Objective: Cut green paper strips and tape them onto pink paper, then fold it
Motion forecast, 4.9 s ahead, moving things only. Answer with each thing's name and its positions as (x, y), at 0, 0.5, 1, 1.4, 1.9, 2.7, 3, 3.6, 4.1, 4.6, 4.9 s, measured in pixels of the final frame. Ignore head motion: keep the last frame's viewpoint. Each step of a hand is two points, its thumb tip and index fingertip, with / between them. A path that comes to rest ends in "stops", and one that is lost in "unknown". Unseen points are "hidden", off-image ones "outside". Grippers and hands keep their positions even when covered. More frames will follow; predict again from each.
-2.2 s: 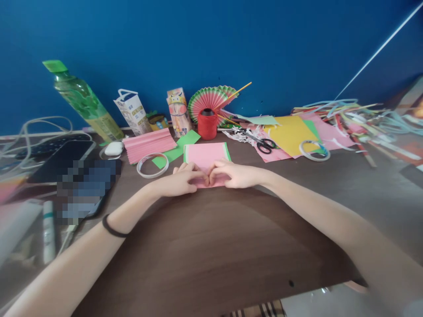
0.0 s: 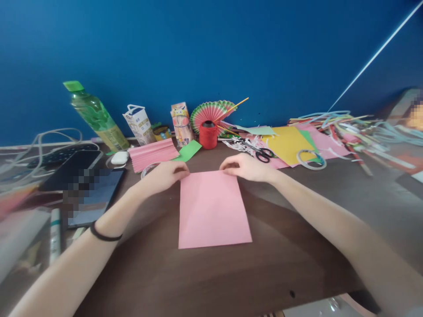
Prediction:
pink paper sheet with green edge strips: (213, 207) (212, 209) (210, 207) (210, 207) (210, 208) (211, 208) (211, 208) (212, 210) (212, 215) (209, 210) (210, 182)
left hand: (188, 172)/(186, 176) (188, 180)/(189, 181) (183, 179)/(188, 182) (185, 179)/(189, 181) (190, 181)/(191, 184) (189, 189)/(202, 178) (189, 189)/(201, 177) (199, 184)/(199, 184) (194, 180)/(194, 180) (190, 176)/(193, 183) (186, 161)/(191, 158)
right hand: (225, 171)/(221, 172) (225, 177)/(223, 179) (226, 174)/(224, 178) (228, 175)/(225, 179) (228, 177)/(224, 180) (227, 184)/(213, 176) (224, 185)/(208, 179) (215, 181)/(212, 181) (217, 179)/(215, 181) (216, 175)/(212, 176) (231, 156)/(225, 156)

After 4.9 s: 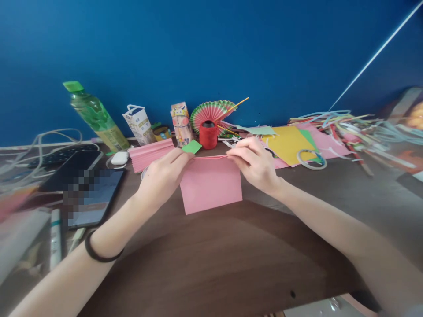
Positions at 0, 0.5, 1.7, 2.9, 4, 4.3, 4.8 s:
pink paper sheet with green edge strips: (211, 182) (210, 163) (209, 175) stops
left hand: (187, 161)/(192, 159) (187, 163)/(188, 165) (196, 192)/(194, 193) (198, 192)/(207, 192) (200, 193)/(205, 197) (199, 192)/(202, 198) (191, 192)/(192, 199)
right hand: (231, 157)/(225, 156) (229, 159)/(226, 162) (230, 189)/(233, 188) (229, 191)/(227, 189) (227, 191)/(218, 195) (228, 192)/(224, 195) (230, 191)/(229, 194)

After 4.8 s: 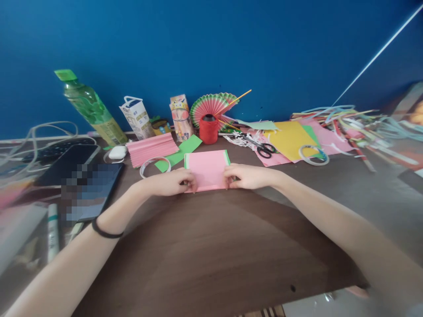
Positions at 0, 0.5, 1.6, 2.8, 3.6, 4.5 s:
pink paper sheet with green edge strips: (208, 170) (208, 168) (212, 201) stops
left hand: (190, 188)/(192, 194) (190, 185)/(191, 187) (189, 175)/(189, 177) (189, 177)/(192, 180) (190, 189)/(203, 177) (193, 182)/(197, 185)
right hand: (230, 187)/(229, 190) (232, 183)/(231, 185) (225, 172)/(222, 174) (231, 175)/(226, 178) (227, 184)/(212, 174) (218, 178)/(218, 178)

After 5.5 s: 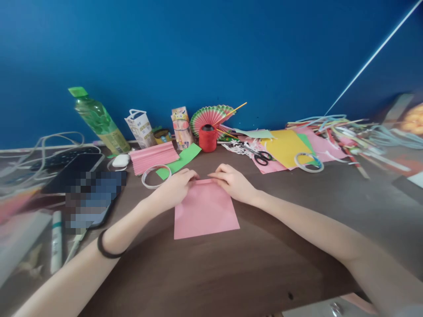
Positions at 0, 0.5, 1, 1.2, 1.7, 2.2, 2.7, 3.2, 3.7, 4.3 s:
pink paper sheet with green edge strips: (205, 207) (209, 182) (206, 174) (206, 177) stops
left hand: (192, 181)/(198, 182) (187, 166)/(188, 169) (191, 181)/(188, 184) (193, 188)/(187, 192) (192, 193)/(187, 197) (193, 194)/(190, 196) (193, 194)/(189, 196) (192, 193)/(190, 196) (192, 192)/(196, 191) (196, 194)/(203, 193)
right hand: (214, 179)/(208, 179) (225, 160)/(221, 163) (223, 176)/(221, 177) (223, 185)/(222, 185) (223, 189)/(224, 190) (223, 191)/(227, 189) (224, 191)/(228, 189) (223, 192)/(228, 189) (222, 192)/(221, 189) (221, 191)/(211, 193)

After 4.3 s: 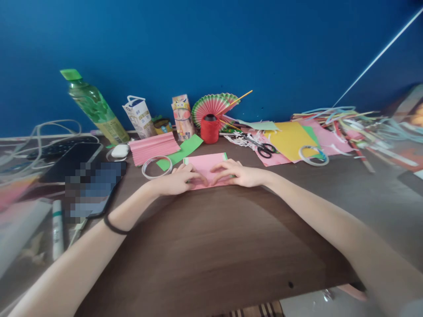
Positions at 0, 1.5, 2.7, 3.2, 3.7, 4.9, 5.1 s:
pink paper sheet with green edge strips: (208, 170) (209, 166) (211, 195) stops
left hand: (197, 186)/(204, 185) (189, 165)/(190, 170) (185, 177)/(186, 179) (186, 178)/(187, 181) (184, 177)/(186, 180) (185, 192)/(187, 194) (190, 190)/(201, 178)
right hand: (222, 183)/(212, 185) (227, 161)/(221, 160) (223, 172)/(223, 173) (225, 171)/(223, 174) (229, 171)/(226, 175) (232, 184)/(227, 186) (229, 183)/(218, 174)

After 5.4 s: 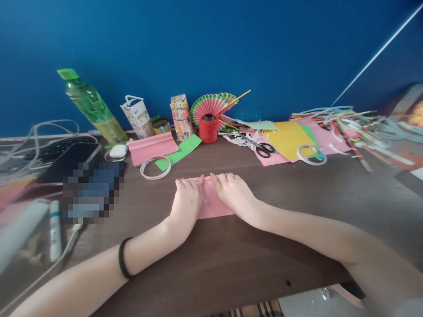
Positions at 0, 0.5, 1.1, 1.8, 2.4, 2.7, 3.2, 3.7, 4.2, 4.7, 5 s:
pink paper sheet with green edge strips: (211, 196) (211, 196) (209, 193) (208, 187) (204, 154) (205, 164) stops
left hand: (191, 191)/(201, 177) (193, 188)/(201, 178) (197, 175)/(197, 175) (199, 169)/(204, 162) (194, 166)/(196, 167) (198, 172)/(197, 175) (194, 172)/(194, 174) (194, 175)/(194, 176) (194, 176)/(200, 174) (193, 175)/(203, 176) (193, 175)/(204, 177)
right hand: (224, 184)/(212, 174) (220, 184)/(214, 184) (216, 172)/(209, 170) (220, 167)/(208, 164) (225, 162)/(221, 162) (219, 170)/(219, 174) (220, 170)/(222, 172) (220, 173)/(223, 174) (220, 174)/(211, 172) (222, 174)/(209, 176) (221, 175)/(209, 178)

